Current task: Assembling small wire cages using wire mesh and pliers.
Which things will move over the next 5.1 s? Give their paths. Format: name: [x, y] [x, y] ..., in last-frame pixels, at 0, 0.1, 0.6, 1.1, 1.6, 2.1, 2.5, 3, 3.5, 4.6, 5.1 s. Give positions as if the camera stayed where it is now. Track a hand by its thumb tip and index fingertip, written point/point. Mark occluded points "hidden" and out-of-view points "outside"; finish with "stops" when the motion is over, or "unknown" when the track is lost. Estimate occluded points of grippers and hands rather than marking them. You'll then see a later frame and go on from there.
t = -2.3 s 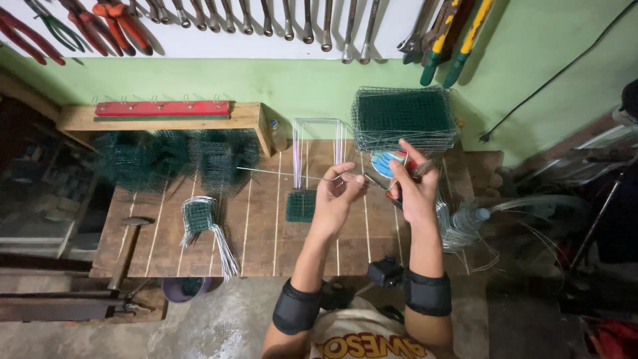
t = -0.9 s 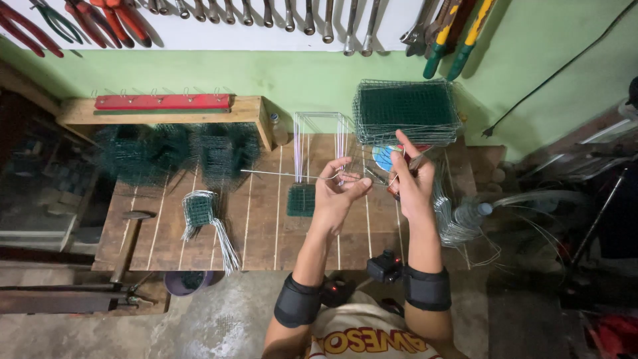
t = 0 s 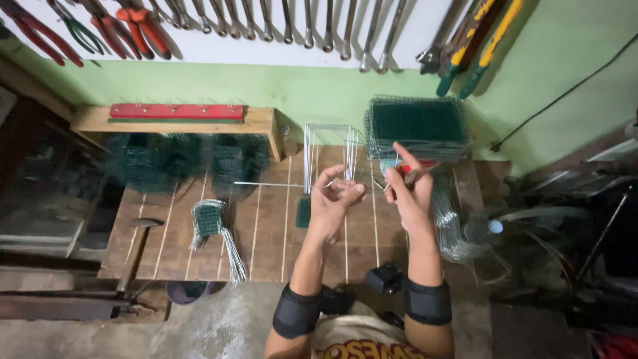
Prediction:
red-handled pliers: [409, 179] [410, 175] [385, 180] [365, 185] [358, 185] [361, 189] [358, 190] [364, 194] [374, 189] [382, 190] [349, 194]
wire mesh panel with bent wire frame: [354, 175] [354, 166] [327, 153] [323, 151] [324, 148] [325, 148] [326, 152] [326, 150] [326, 153] [312, 150] [316, 148]
left hand: [360, 189]/[346, 168] [356, 189]/[343, 167] [329, 179]/[316, 160] [326, 176]/[314, 156] [326, 173]/[313, 152] [327, 173]/[315, 153] [327, 176]/[317, 156] [327, 176]/[316, 154] [327, 181]/[311, 155] [311, 176]/[288, 147] [320, 178]/[298, 148]
right hand: [388, 171]/[394, 145] [385, 170]/[390, 145] [362, 172]/[362, 163] [347, 179]/[347, 168] [348, 174]/[346, 165] [346, 180]/[345, 168] [350, 178]/[348, 172] [352, 178]/[357, 172] [351, 180]/[355, 179] [361, 172]/[369, 165] [336, 182]/[338, 173]

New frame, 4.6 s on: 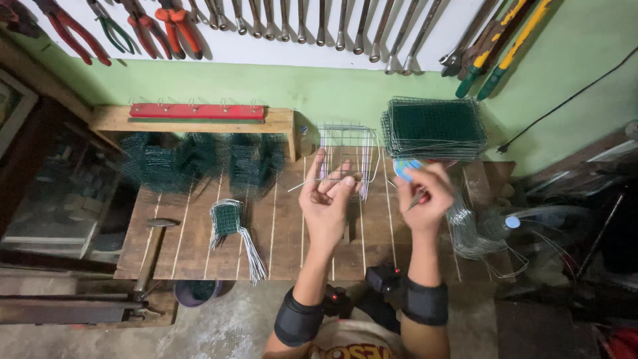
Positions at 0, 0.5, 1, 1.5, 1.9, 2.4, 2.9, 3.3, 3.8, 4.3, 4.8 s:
red-handled pliers: [420, 196] [388, 200] [389, 200] [383, 202] [385, 204] [385, 200] [384, 192] [363, 193] stops
left hand: [348, 182]/[322, 152] [357, 184]/[331, 154] [361, 187]/[342, 158] [355, 185]/[343, 168] [353, 186]/[342, 176] [354, 187]/[343, 179] [354, 186]/[344, 171] [341, 182]/[332, 171] [343, 184]/[336, 176] stops
right hand: [397, 177]/[407, 171] [372, 188]/[376, 179] [379, 188]/[376, 179] [370, 189]/[371, 179] [364, 190]/[372, 181] [368, 186]/[370, 181] [368, 184]/[369, 185] [359, 192]/[353, 182] [359, 190]/[345, 192] [362, 189]/[351, 205] [362, 187]/[349, 204]

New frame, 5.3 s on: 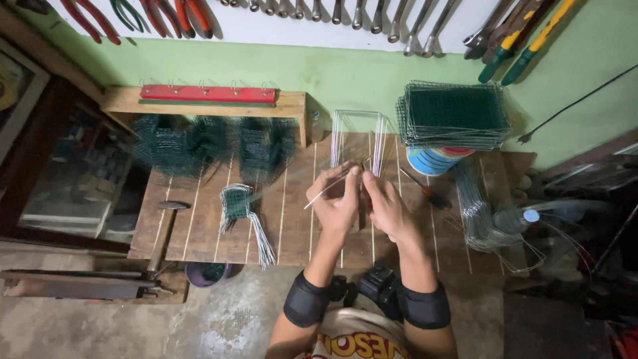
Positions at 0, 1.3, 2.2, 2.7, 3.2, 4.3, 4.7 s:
red-handled pliers: [368, 185] [381, 172] [374, 182] [374, 180] [405, 175] [388, 195] [389, 192]
wire mesh panel with bent wire frame: [354, 162] [353, 150] [353, 152] [352, 151] [362, 164] [379, 140] [383, 144]
left hand: [355, 171]/[349, 164] [358, 175]/[352, 163] [358, 178]/[346, 167] [357, 177]/[346, 166] [364, 187]/[345, 151] [361, 176]/[366, 155] [367, 179]/[372, 156]
right hand: [371, 175]/[366, 196] [371, 178]/[382, 164] [372, 181]/[371, 187] [372, 181]/[372, 175] [402, 152]/[390, 146] [389, 186]/[377, 192] [385, 185]/[384, 194]

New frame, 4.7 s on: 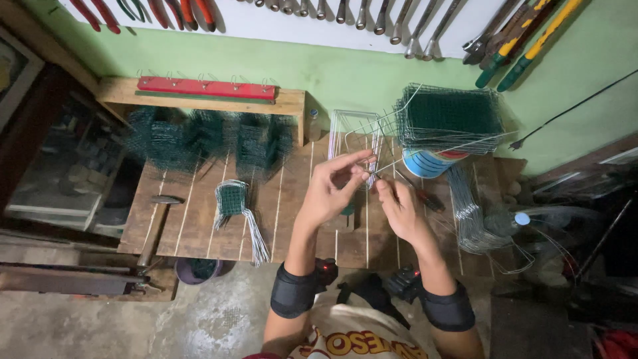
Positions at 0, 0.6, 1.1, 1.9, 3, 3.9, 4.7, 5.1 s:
red-handled pliers: [385, 189] [386, 192] [391, 189] [398, 186] [402, 195] [406, 201] [420, 215] [422, 212]
wire mesh panel with bent wire frame: [381, 142] [383, 152] [393, 152] [403, 160] [413, 184] [419, 187] [413, 161] [412, 159]
left hand: [364, 175]/[370, 152] [370, 179]/[376, 154] [377, 181]/[386, 157] [371, 187]/[392, 162] [384, 200]/[400, 184] [389, 205]/[404, 186] [393, 192]/[400, 171] [395, 191]/[399, 169]
right hand: [381, 182]/[380, 191] [387, 187]/[382, 198] [393, 190]/[393, 198] [392, 181]/[393, 198] [395, 203]/[409, 170] [396, 211]/[403, 185] [404, 202]/[403, 196] [401, 191]/[410, 192]

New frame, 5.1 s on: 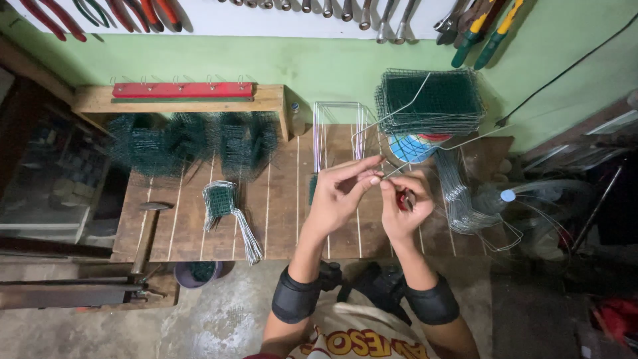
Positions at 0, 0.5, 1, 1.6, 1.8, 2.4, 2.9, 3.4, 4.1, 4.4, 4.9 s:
red-handled pliers: [406, 199] [413, 192] [409, 188] [378, 172] [379, 174] [384, 180] [383, 183] [383, 187] [387, 178] stops
wire mesh panel with bent wire frame: [391, 147] [395, 149] [389, 150] [383, 153] [390, 158] [397, 163] [398, 163] [398, 166] [382, 145] [387, 147] [391, 155]
left hand: [375, 180]/[378, 158] [374, 179]/[379, 158] [370, 181]/[373, 156] [360, 180]/[366, 157] [362, 182]/[369, 159] [366, 186]/[376, 165] [366, 185]/[375, 164] [365, 181]/[375, 165] [357, 176]/[361, 149] [360, 176]/[365, 155] [365, 175]/[373, 159]
right hand: [383, 180]/[392, 180] [390, 181]/[387, 174] [385, 179]/[380, 177] [372, 178]/[371, 159] [372, 189]/[368, 165] [374, 195]/[374, 166] [375, 191]/[370, 170] [377, 187]/[372, 187] [372, 182]/[378, 165] [371, 183]/[377, 169] [371, 181]/[379, 161]

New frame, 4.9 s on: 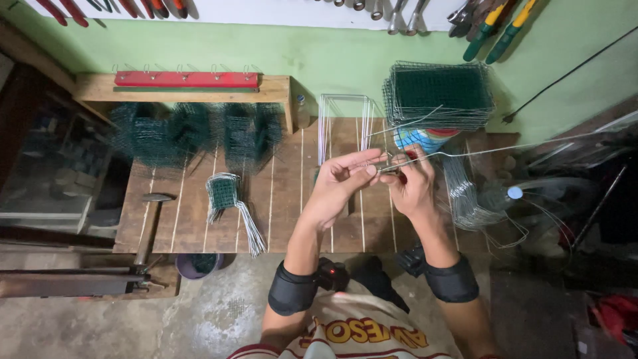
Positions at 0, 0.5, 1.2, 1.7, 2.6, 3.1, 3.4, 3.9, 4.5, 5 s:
red-handled pliers: [392, 171] [396, 172] [390, 171] [413, 168] [418, 157] [416, 164] [419, 166] [411, 166] [407, 170] [412, 171]
wire mesh panel with bent wire frame: [399, 149] [399, 148] [392, 145] [370, 134] [349, 117] [349, 116] [351, 117] [352, 121] [354, 125] [355, 133]
left hand: [372, 169]/[380, 152] [376, 173]/[382, 154] [368, 172]/[374, 154] [359, 161]/[358, 143] [372, 145]/[364, 117] [370, 147]/[366, 115] [373, 145]/[369, 113] [375, 149]/[370, 120] [377, 152]/[371, 124] [382, 155]/[377, 130]
right hand: [379, 175]/[386, 154] [383, 179]/[398, 152] [377, 176]/[382, 160] [403, 171]/[402, 155] [414, 141]/[409, 141] [410, 152]/[399, 152] [412, 154]/[402, 153] [386, 155]/[388, 150] stops

